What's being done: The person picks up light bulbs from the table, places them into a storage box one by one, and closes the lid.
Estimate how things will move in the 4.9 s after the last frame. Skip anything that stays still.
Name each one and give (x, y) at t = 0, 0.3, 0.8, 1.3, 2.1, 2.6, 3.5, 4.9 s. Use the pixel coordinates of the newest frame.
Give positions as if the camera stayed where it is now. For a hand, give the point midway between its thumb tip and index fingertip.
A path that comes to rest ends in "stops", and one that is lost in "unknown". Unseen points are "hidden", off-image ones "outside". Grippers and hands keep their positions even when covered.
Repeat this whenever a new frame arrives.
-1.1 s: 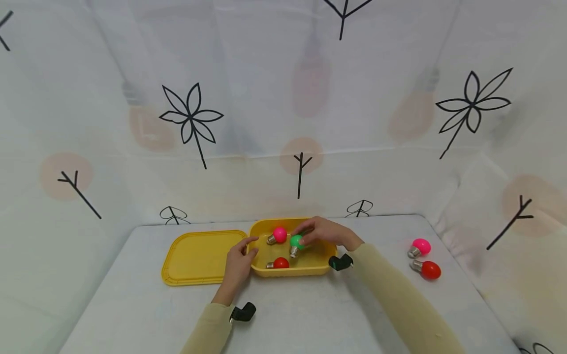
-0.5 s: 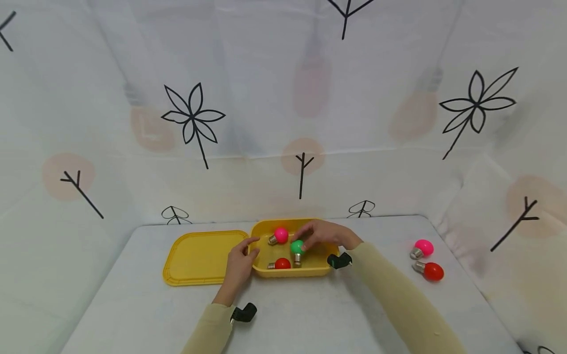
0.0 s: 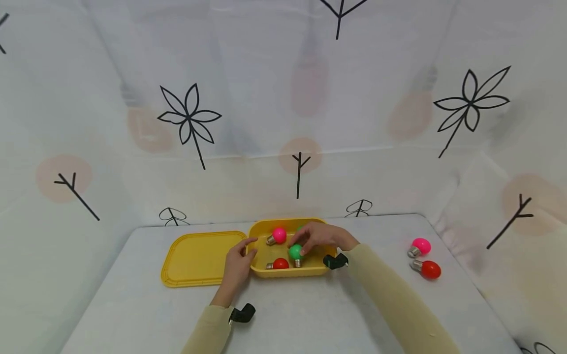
right hand: (301, 251) (301, 252) (300, 249) (300, 244) (300, 237) (300, 231) (317, 228) (358, 235)

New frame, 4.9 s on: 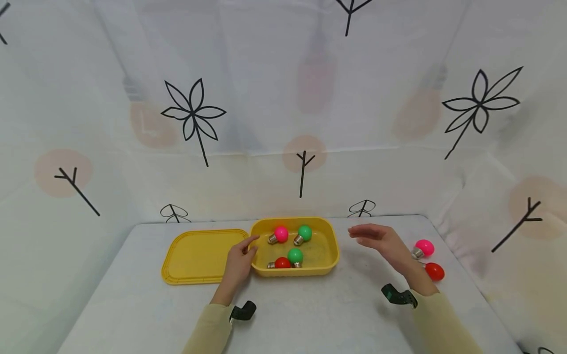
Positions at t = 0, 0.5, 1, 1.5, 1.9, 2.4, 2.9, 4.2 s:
right hand: (362, 235) (390, 244) (416, 250) (439, 257) (451, 262) (449, 266) (447, 268) (444, 273)

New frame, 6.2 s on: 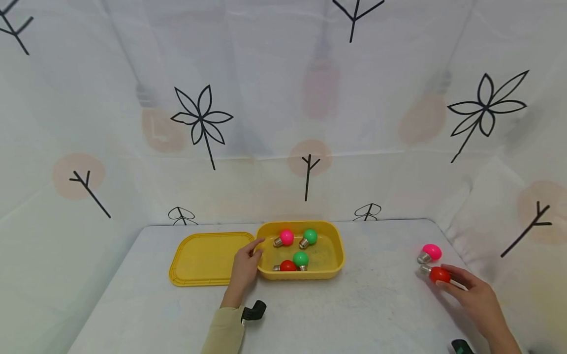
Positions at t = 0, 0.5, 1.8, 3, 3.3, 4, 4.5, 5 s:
red light bulb: (437, 274) (433, 274) (419, 273) (392, 263) (385, 260) (374, 255) (366, 251) (359, 249)
right hand: (452, 275) (448, 276) (431, 274) (402, 264) (397, 260) (385, 254) (377, 251) (370, 249)

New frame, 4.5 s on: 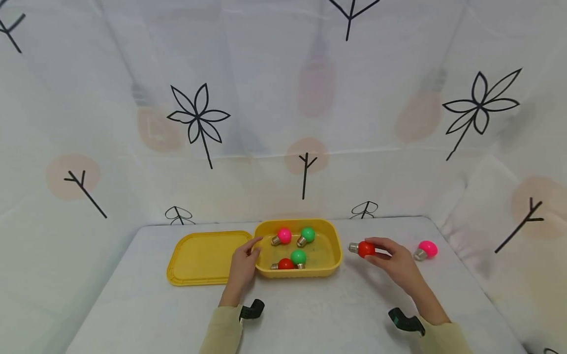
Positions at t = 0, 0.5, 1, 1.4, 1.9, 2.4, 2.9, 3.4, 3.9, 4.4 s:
red light bulb: (363, 249) (356, 246) (349, 244) (344, 242) (338, 243) (333, 242) (328, 242) (325, 239) (318, 234) (314, 234)
right hand: (374, 249) (367, 246) (360, 245) (354, 241) (348, 241) (343, 241) (337, 240) (334, 236) (327, 231) (322, 231)

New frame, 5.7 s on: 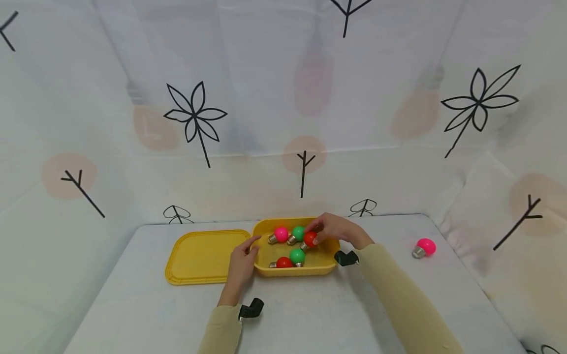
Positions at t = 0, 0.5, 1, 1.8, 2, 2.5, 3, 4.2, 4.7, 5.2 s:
right hand: (317, 239) (313, 239) (312, 237) (312, 231) (312, 229) (313, 226) (313, 222) (354, 219) (387, 224) (414, 227)

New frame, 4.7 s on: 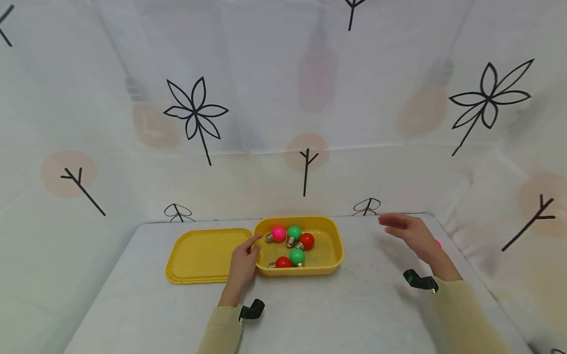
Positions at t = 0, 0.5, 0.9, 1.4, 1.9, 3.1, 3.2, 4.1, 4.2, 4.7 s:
pink light bulb: (439, 245) (439, 245) (439, 245) (439, 245) (429, 248) (425, 250) stops
right hand: (392, 223) (420, 227) (434, 230) (446, 237) (446, 246) (438, 249) stops

